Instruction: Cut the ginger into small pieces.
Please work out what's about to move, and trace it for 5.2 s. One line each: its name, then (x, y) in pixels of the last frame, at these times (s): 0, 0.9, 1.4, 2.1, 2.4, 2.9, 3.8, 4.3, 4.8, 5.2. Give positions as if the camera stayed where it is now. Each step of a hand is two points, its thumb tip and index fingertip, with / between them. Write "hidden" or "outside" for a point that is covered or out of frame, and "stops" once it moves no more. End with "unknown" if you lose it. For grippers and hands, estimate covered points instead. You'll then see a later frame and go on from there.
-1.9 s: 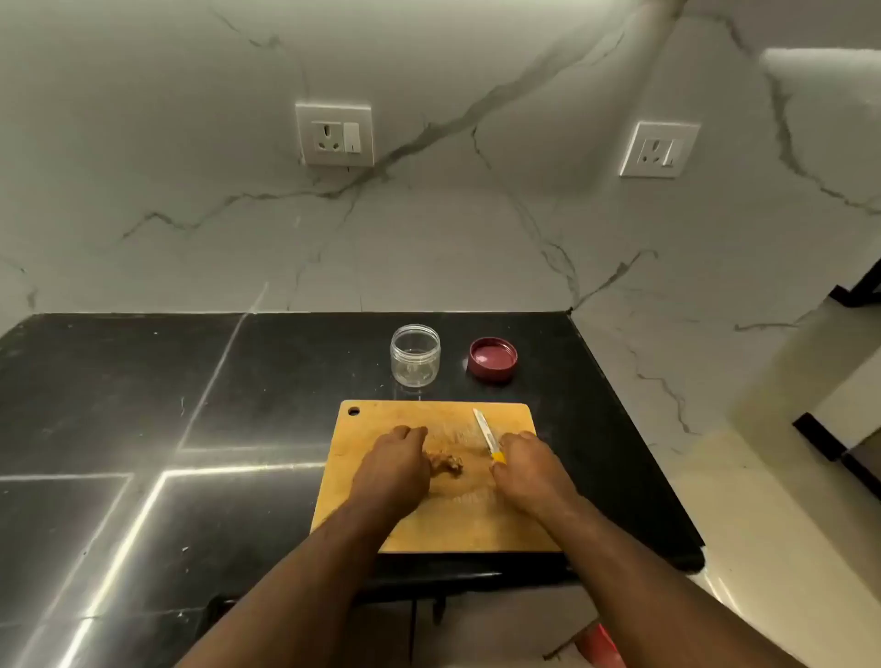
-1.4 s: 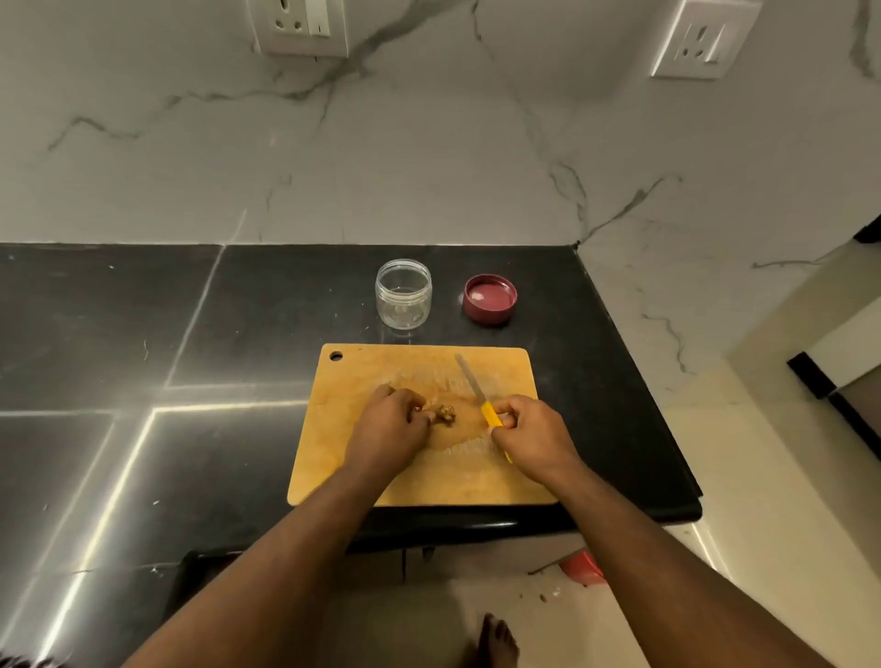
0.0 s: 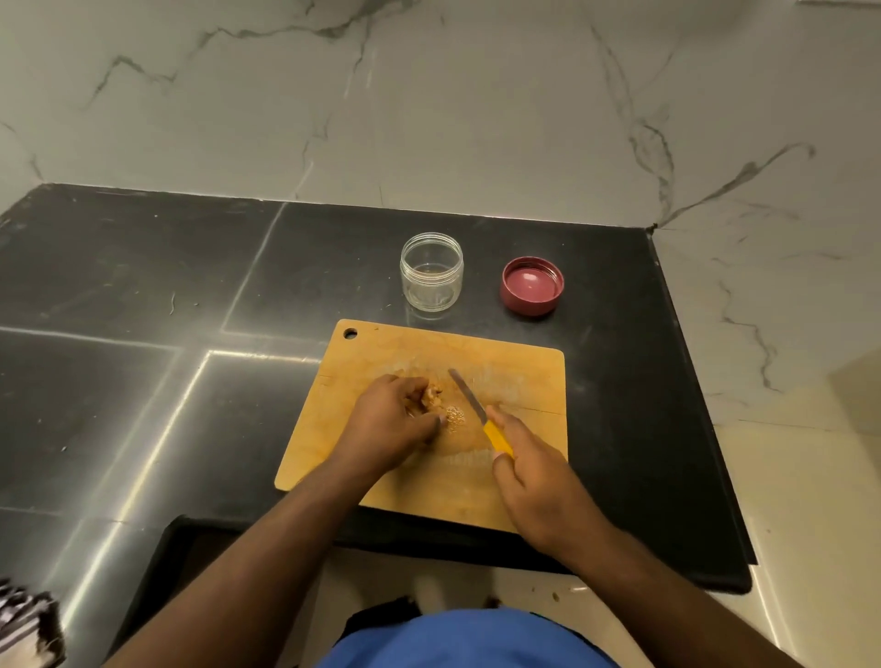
yellow-handled knife: (486, 421) (452, 422) (500, 408) (537, 380) (541, 358) (523, 378) (525, 392) (516, 395) (513, 390) (489, 422)
left hand: (442, 412)/(422, 371) (438, 412)/(434, 395) (441, 414)/(427, 381) (442, 411)/(425, 376) (443, 410)/(425, 375) (442, 410)/(426, 375) (441, 409)/(427, 375) (425, 407)/(432, 382) (430, 410)/(424, 371) (438, 416)/(424, 372)
right hand: (492, 446)/(485, 397) (457, 446)/(448, 401) (502, 453)/(498, 399) (538, 416)/(541, 365) (541, 397)/(543, 346) (532, 403)/(524, 363) (543, 414)/(536, 379) (530, 414)/(522, 384) (525, 418)/(518, 384) (495, 449)/(491, 399)

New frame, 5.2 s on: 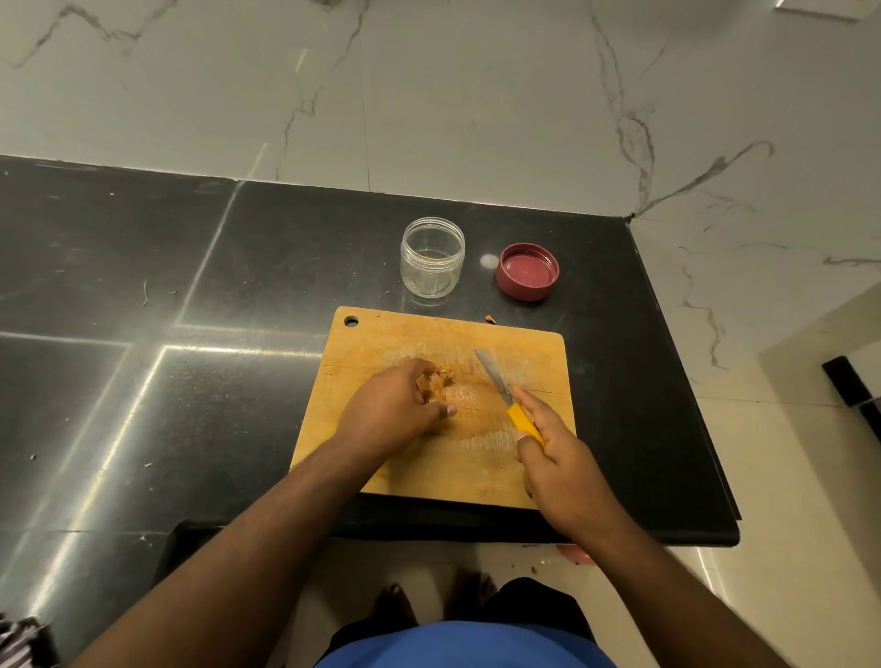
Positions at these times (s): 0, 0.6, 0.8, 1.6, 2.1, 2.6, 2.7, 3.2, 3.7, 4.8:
yellow-handled knife: (511, 404) (484, 403) (493, 403) (488, 403) (482, 401) (520, 382) (505, 403) (479, 415) (477, 425) (534, 410)
left hand: (454, 401)/(434, 358) (436, 395)/(442, 356) (441, 378)/(443, 354) (446, 372)/(443, 358) (446, 371)/(445, 357) (448, 371)/(438, 358) (444, 371)/(435, 360) (446, 377)/(437, 364) (442, 379)/(432, 364) (449, 383)/(436, 364)
right hand: (518, 430)/(511, 382) (492, 429)/(486, 376) (499, 428)/(493, 376) (496, 423)/(483, 375) (489, 419)/(475, 374) (521, 423)/(516, 368) (511, 428)/(505, 374) (483, 441)/(475, 388) (486, 463)/(476, 408) (549, 431)/(528, 390)

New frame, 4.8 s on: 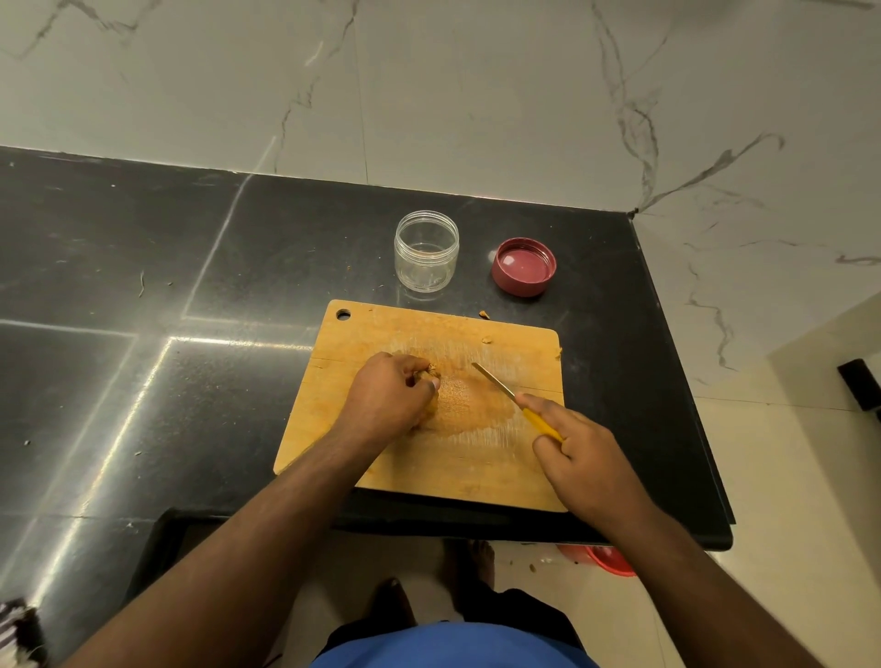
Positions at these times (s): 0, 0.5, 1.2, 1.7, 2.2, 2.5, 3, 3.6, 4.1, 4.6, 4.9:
yellow-handled knife: (522, 406) (524, 381) (491, 426) (466, 422) (468, 418) (485, 420) (488, 413) (489, 414) (490, 411) (482, 422) (459, 434)
ginger root: (425, 379) (423, 385) (421, 384) (417, 384) (416, 382) (419, 388) (422, 378) (408, 384) (399, 396) stops
left hand: (437, 378)/(426, 358) (432, 408)/(421, 356) (427, 396)/(421, 355) (421, 398)/(416, 360) (426, 396)/(415, 352) (418, 392)/(411, 345) (420, 376)/(416, 362) (409, 403)/(404, 365) (392, 396)/(420, 363) (412, 398)/(417, 376) (409, 398)/(416, 384)
right hand: (536, 428)/(516, 387) (531, 407)/(519, 360) (501, 449)/(488, 401) (472, 459)/(464, 401) (474, 453)/(467, 398) (492, 443)/(484, 393) (498, 437)/(489, 388) (500, 439)/(490, 390) (500, 436)/(491, 388) (490, 445)/(481, 395) (466, 453)/(456, 405)

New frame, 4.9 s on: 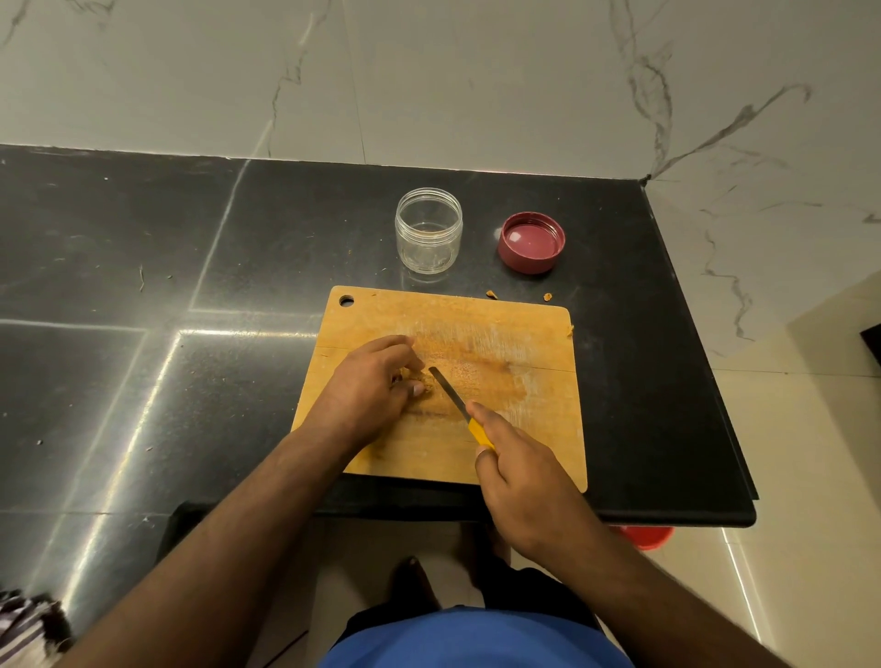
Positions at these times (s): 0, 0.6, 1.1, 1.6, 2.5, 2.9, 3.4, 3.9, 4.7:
yellow-handled knife: (469, 419) (463, 419) (521, 370) (522, 389) (495, 396) (483, 391) (497, 386) (513, 384) (480, 389)
ginger root: (412, 381) (414, 382) (415, 376) (395, 368) (432, 365) (433, 365) (424, 369) (436, 360) (438, 363)
left hand: (418, 384)/(424, 369) (419, 381)/(424, 369) (425, 383)/(423, 360) (409, 378)/(402, 347) (439, 366)/(431, 342) (440, 365)/(430, 336) (405, 363)/(438, 324) (448, 361)/(435, 336) (441, 360)/(436, 337)
right hand: (477, 438)/(466, 389) (475, 435)/(455, 389) (524, 420)/(510, 363) (534, 421)/(517, 372) (505, 416)/(492, 368) (488, 413)/(479, 365) (504, 407)/(494, 357) (521, 406)/(512, 356) (489, 419)/(477, 370)

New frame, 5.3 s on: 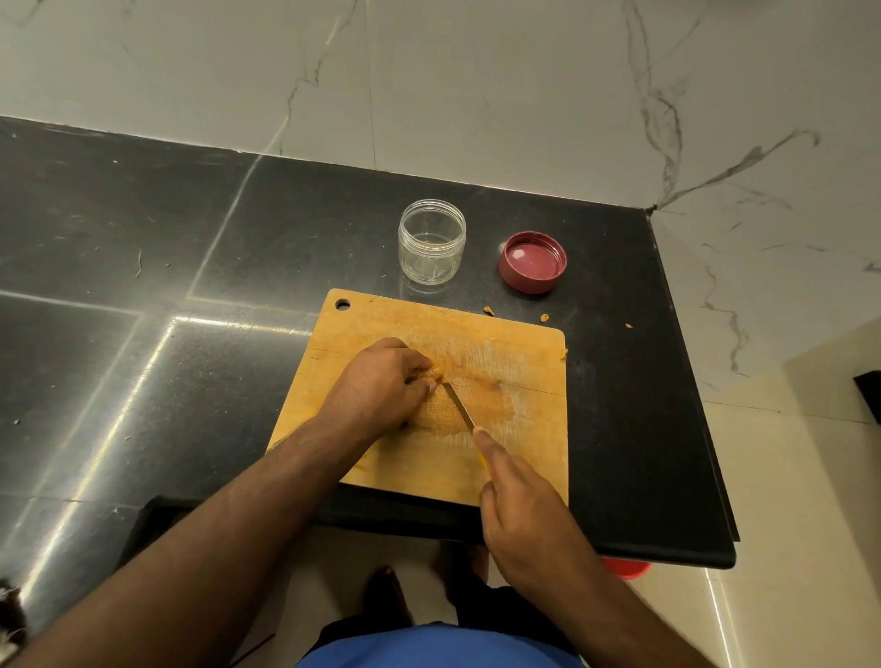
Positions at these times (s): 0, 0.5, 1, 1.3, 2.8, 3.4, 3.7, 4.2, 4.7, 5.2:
yellow-handled knife: (475, 431) (496, 434) (513, 434) (509, 425) (456, 412) (498, 428) (489, 419) (468, 422) (453, 409) (487, 436)
left hand: (432, 374)/(427, 350) (431, 377)/(435, 351) (435, 384)/(469, 362) (436, 382)/(464, 358) (431, 380)/(429, 356) (429, 384)/(438, 349) (431, 383)/(456, 345) (428, 383)/(428, 360) stops
right hand: (483, 469)/(477, 409) (510, 453)/(495, 408) (527, 456)/(506, 413) (524, 463)/(504, 411) (461, 456)/(456, 399) (506, 455)/(494, 402) (497, 458)/(487, 401) (473, 456)/(467, 397) (463, 445)/(453, 391) (493, 468)/(485, 411)

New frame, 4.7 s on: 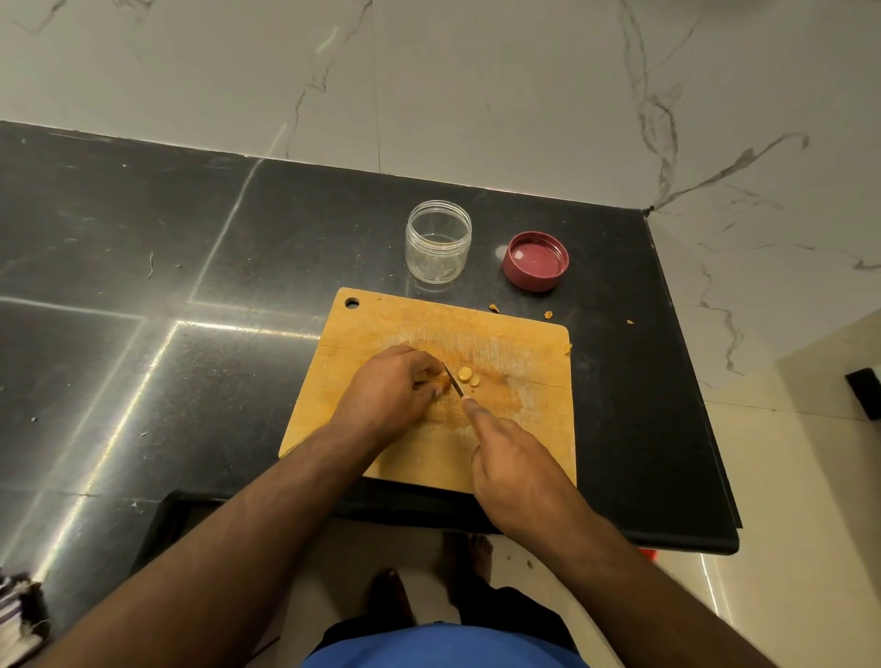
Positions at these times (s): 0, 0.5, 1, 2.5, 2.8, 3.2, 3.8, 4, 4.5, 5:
yellow-handled knife: (465, 401) (499, 425) (482, 418) (498, 428) (483, 418) (464, 404) (463, 406) (458, 406) (476, 432) (488, 423)
right hand: (476, 435)/(464, 383) (506, 457)/(496, 402) (487, 448)/(482, 391) (504, 454)/(493, 400) (484, 446)/(477, 392) (465, 449)/(461, 392) (467, 448)/(459, 391) (463, 450)/(452, 391) (481, 478)/(474, 420) (495, 446)/(486, 393)

